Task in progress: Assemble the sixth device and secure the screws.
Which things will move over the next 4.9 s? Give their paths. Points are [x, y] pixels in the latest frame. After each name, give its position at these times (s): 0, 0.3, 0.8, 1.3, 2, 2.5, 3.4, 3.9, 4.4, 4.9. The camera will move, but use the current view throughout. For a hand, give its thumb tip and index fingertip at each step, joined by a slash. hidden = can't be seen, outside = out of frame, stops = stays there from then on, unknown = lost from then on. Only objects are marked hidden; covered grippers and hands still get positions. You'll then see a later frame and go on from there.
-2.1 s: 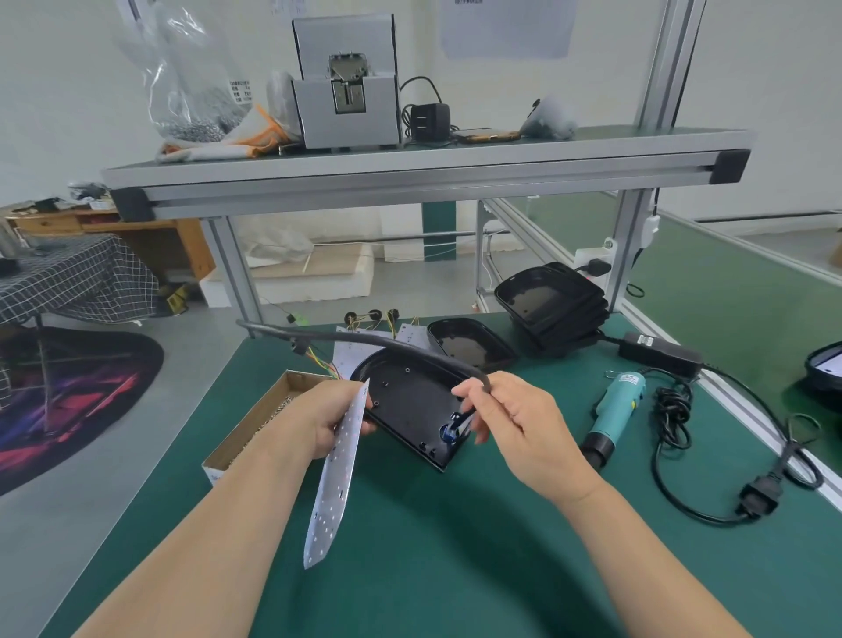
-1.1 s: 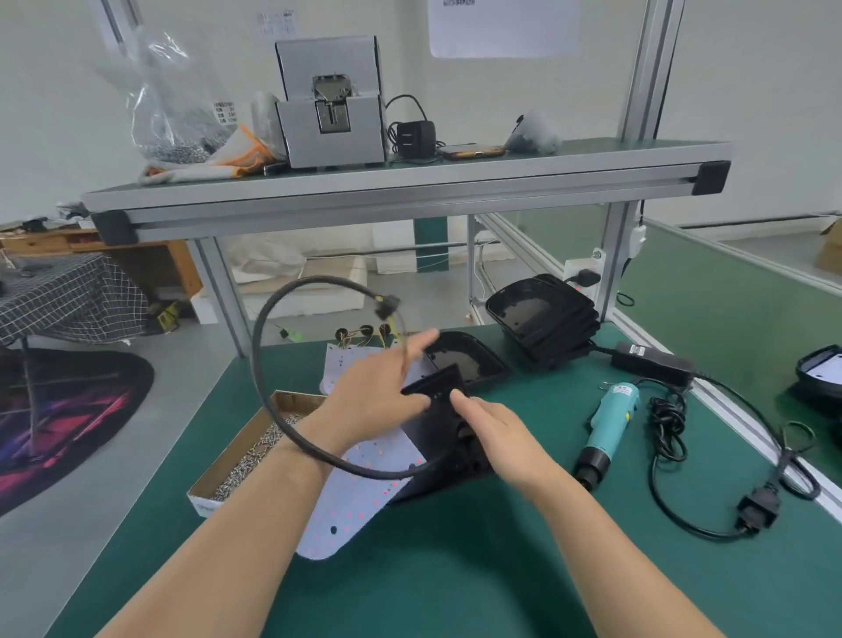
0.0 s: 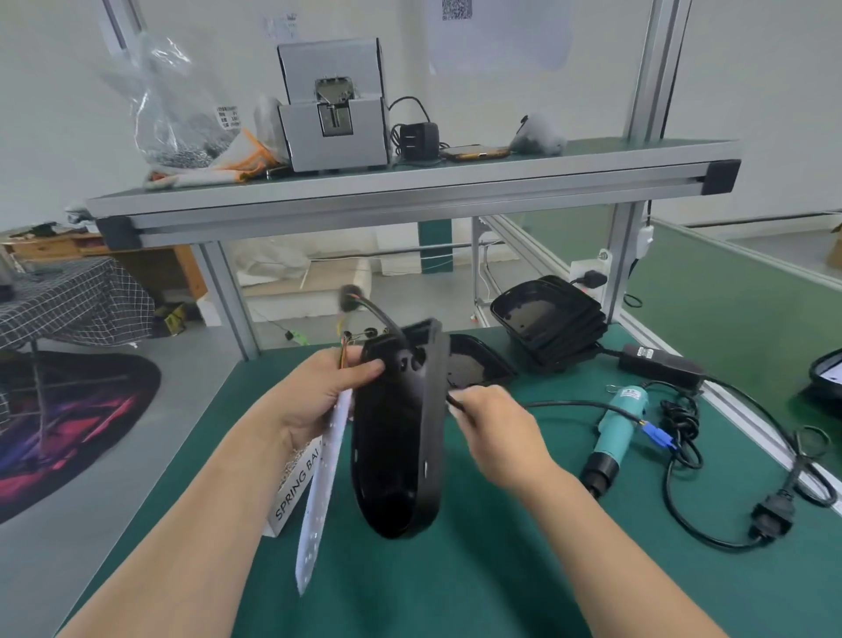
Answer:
black plastic lamp housing: [399, 431] [419, 445] [445, 455] [457, 451] [467, 433] [472, 469] [452, 472] [432, 452] [439, 462] [442, 471]
white LED circuit board: [324, 487] [339, 496] [377, 503] [380, 490] [393, 491] [423, 455] [445, 458] [419, 441] [406, 470] [418, 478]
black cable with blue connector: [526, 405] [568, 387] [578, 384] [586, 381] [586, 381] [586, 381] [586, 381] [556, 371] [518, 401] [548, 417]
left hand: [383, 374]/[398, 375] [390, 379]/[402, 375] [406, 377]/[410, 387] [415, 386]/[427, 380] [417, 462]/[399, 414] [424, 417]/[429, 408] [448, 427]/[447, 413] [404, 401]/[413, 396] [389, 420]/[396, 410] [404, 425]/[419, 415]
right hand: [455, 404]/[449, 417] [506, 390]/[475, 369] [453, 375]/[446, 370] [462, 385]/[467, 370] [486, 388]/[464, 381] [463, 413]/[458, 402] [472, 421]/[476, 410] [617, 382]/[610, 389] [493, 463]/[481, 462] [458, 427]/[439, 376]

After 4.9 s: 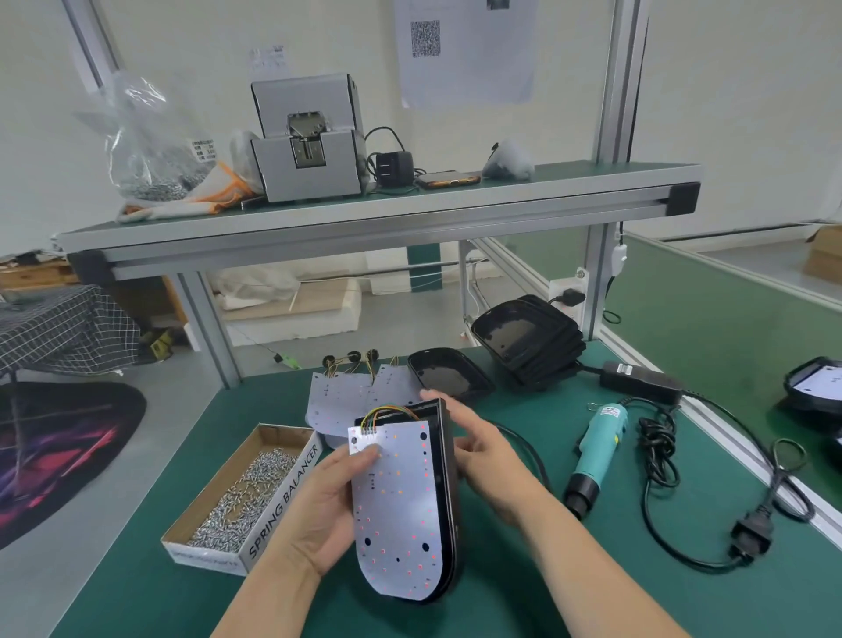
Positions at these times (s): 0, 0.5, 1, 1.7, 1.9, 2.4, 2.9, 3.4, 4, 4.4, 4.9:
black plastic lamp housing: [421, 500] [421, 481] [434, 494] [416, 492] [413, 495] [394, 503] [400, 506] [396, 494] [365, 525] [366, 519] [379, 545]
white LED circuit board: [396, 508] [404, 485] [417, 479] [413, 492] [411, 493] [393, 504] [397, 506] [394, 492] hidden hidden hidden
black cable with blue connector: [529, 450] [529, 450] [529, 450] [529, 450] [529, 450] [529, 450] [529, 450] [529, 450] [507, 433] [508, 438] [503, 447]
left hand: [380, 454]/[397, 442] [394, 437]/[400, 429] [381, 409]/[404, 416] [383, 426]/[353, 382] [379, 427]/[377, 400] [388, 447]/[372, 417] [393, 445]/[375, 427] [382, 448]/[392, 416] [323, 482]/[332, 471] [323, 488]/[331, 472] [398, 474]/[403, 412]
right hand: [437, 453]/[416, 401] [480, 429]/[459, 398] [437, 416]/[444, 420] [480, 395]/[465, 362] [435, 473]/[411, 450] [454, 423]/[435, 415] [426, 431]/[421, 428] [416, 435]/[412, 427] [423, 486]/[403, 462] [403, 466]/[401, 468] [371, 458]/[369, 470]

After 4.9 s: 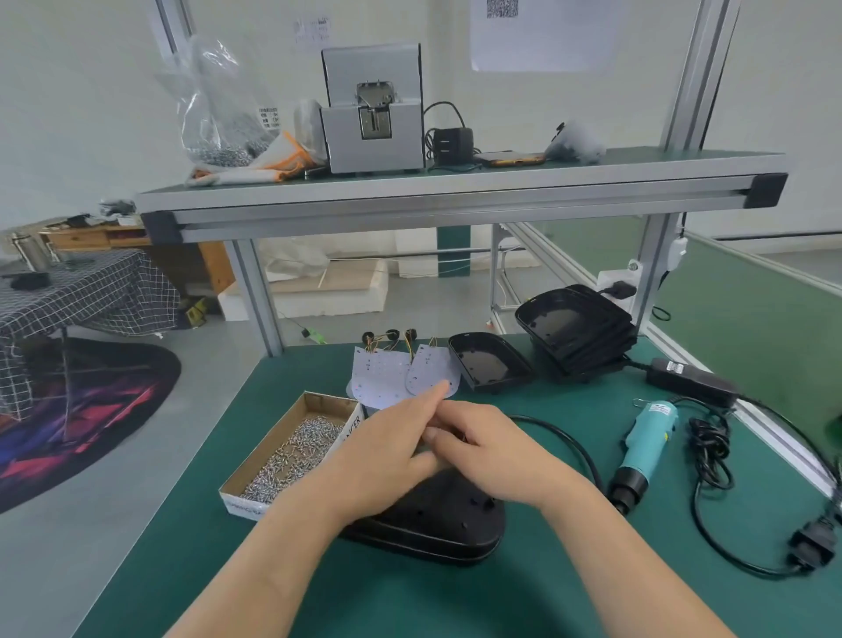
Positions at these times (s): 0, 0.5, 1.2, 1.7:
black plastic lamp housing: [432, 516] [443, 511] [440, 487] [439, 454]
left hand: [452, 450]/[457, 390] [431, 425]/[413, 444] [433, 433]/[416, 444] [465, 461]/[448, 393]
right hand: [426, 432]/[425, 443] [428, 400]/[442, 398] [451, 372]/[456, 384] [448, 407]/[473, 426]

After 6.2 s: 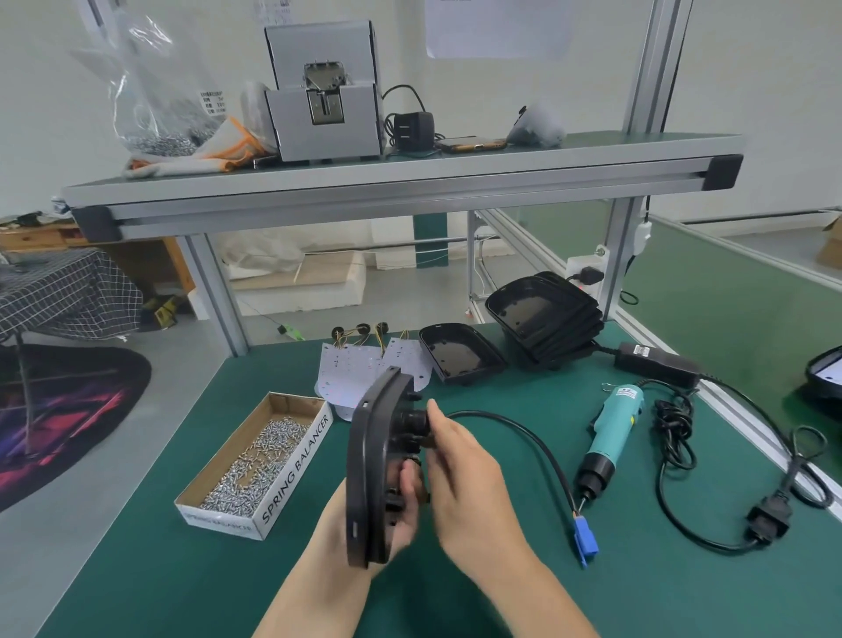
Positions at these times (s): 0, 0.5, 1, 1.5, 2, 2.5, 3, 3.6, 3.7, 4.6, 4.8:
black plastic lamp housing: [378, 463] [377, 474] [416, 480] [444, 485] [441, 480] [437, 501] [446, 505] [441, 505] [442, 505] [450, 504] [450, 504]
white LED circuit board: hidden hidden [408, 484] [439, 484] [437, 479] [433, 506] [436, 513] [433, 511] [433, 511] [446, 509] [446, 509]
black cable with blue connector: [526, 433] [536, 442] hidden hidden hidden [479, 411] stops
teal electric screwdriver: [609, 435] [609, 435] [609, 435] [609, 435] [609, 435] [609, 435] [609, 435] [609, 435] [609, 435] [613, 430] [651, 423]
right hand: [429, 447]/[407, 403] [426, 437]/[427, 423] [441, 426]/[437, 389] [452, 424]/[440, 414] [450, 417]/[441, 406] [458, 463]/[465, 444] [471, 480]/[473, 453] [466, 478]/[471, 457] [467, 477]/[474, 453] [590, 437]/[626, 443] [627, 422]/[640, 423]

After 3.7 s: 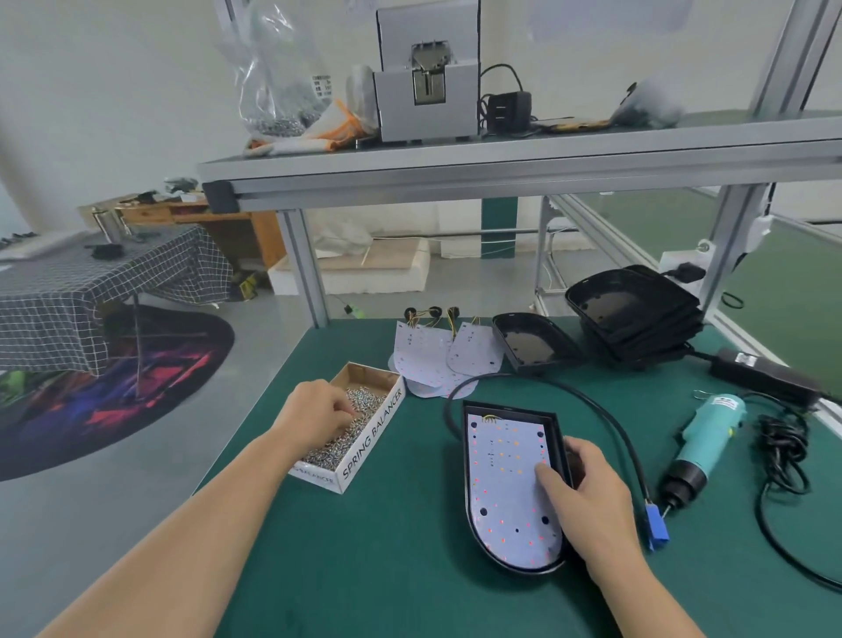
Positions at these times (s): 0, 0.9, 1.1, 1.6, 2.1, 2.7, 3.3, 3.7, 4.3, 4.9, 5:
white LED circuit board: [512, 491] [529, 488] stops
teal electric screwdriver: [701, 446] [708, 440] [760, 436] [720, 422] [682, 380] [698, 357] [698, 359] [697, 363] [645, 340] [626, 345] [626, 346]
small silver screw: hidden hidden [338, 381] [486, 375] [548, 431] [553, 437] [550, 437] [550, 435] [553, 443] stops
left hand: [342, 420]/[352, 425] [338, 406]/[339, 403] [352, 376]/[350, 372] [481, 382]/[491, 378] [540, 438]/[552, 438] [543, 452]/[556, 449] [538, 443]/[550, 441] [541, 434]/[551, 437] [500, 457]/[481, 477] stops
right hand: [540, 466]/[549, 443] [679, 444]/[721, 457] [728, 433]/[746, 435] [718, 383]/[682, 389] [691, 332]/[643, 334] [676, 313]/[677, 328] [667, 319]/[672, 338] [670, 324]/[672, 340] [600, 324]/[615, 337] [586, 330]/[597, 346] [584, 330]/[596, 347]

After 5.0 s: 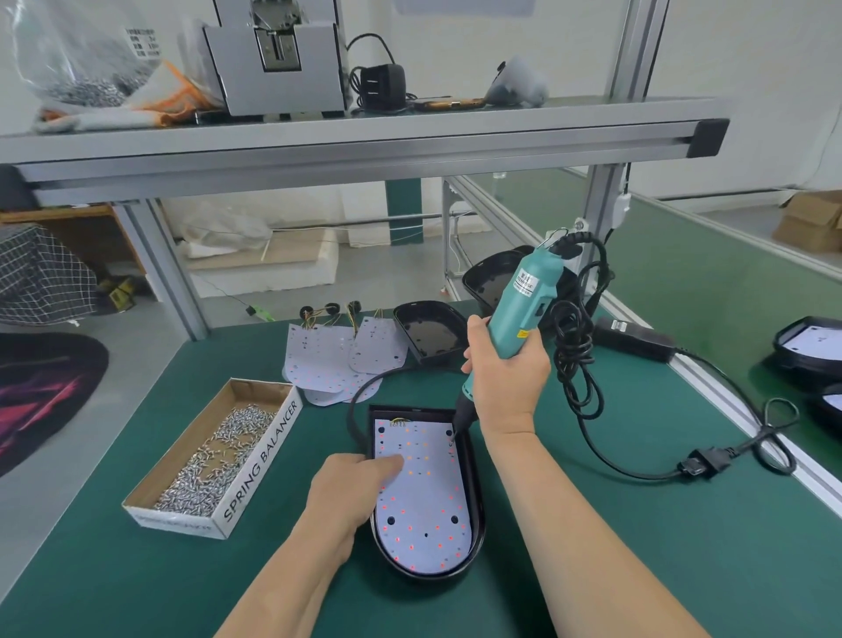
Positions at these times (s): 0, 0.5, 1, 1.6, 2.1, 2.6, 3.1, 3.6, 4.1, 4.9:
teal electric screwdriver: [513, 330] [508, 329] [512, 332] [542, 344] [563, 316] [558, 316] [555, 323] [562, 325] [561, 330] [530, 357]
small silver screw: hidden hidden hidden hidden [398, 430] [393, 435] [403, 445] [411, 445] [416, 449] [442, 500]
left hand: [405, 463]/[390, 484] [409, 463]/[400, 482] [407, 462]/[400, 480] [329, 463]/[341, 432] [387, 430]/[402, 435] [397, 446]/[401, 448] [404, 431]/[416, 450] [411, 442]/[418, 441] [413, 454]/[420, 443] [421, 459]/[383, 496]
right hand: [474, 317]/[487, 333] [473, 321]/[484, 335] [473, 321]/[485, 333] [515, 311]/[524, 328] [535, 273]/[533, 291] [525, 275]/[530, 291] [521, 282]/[527, 304] [526, 285]/[534, 307] [524, 294]/[532, 313] [490, 332]/[506, 352]

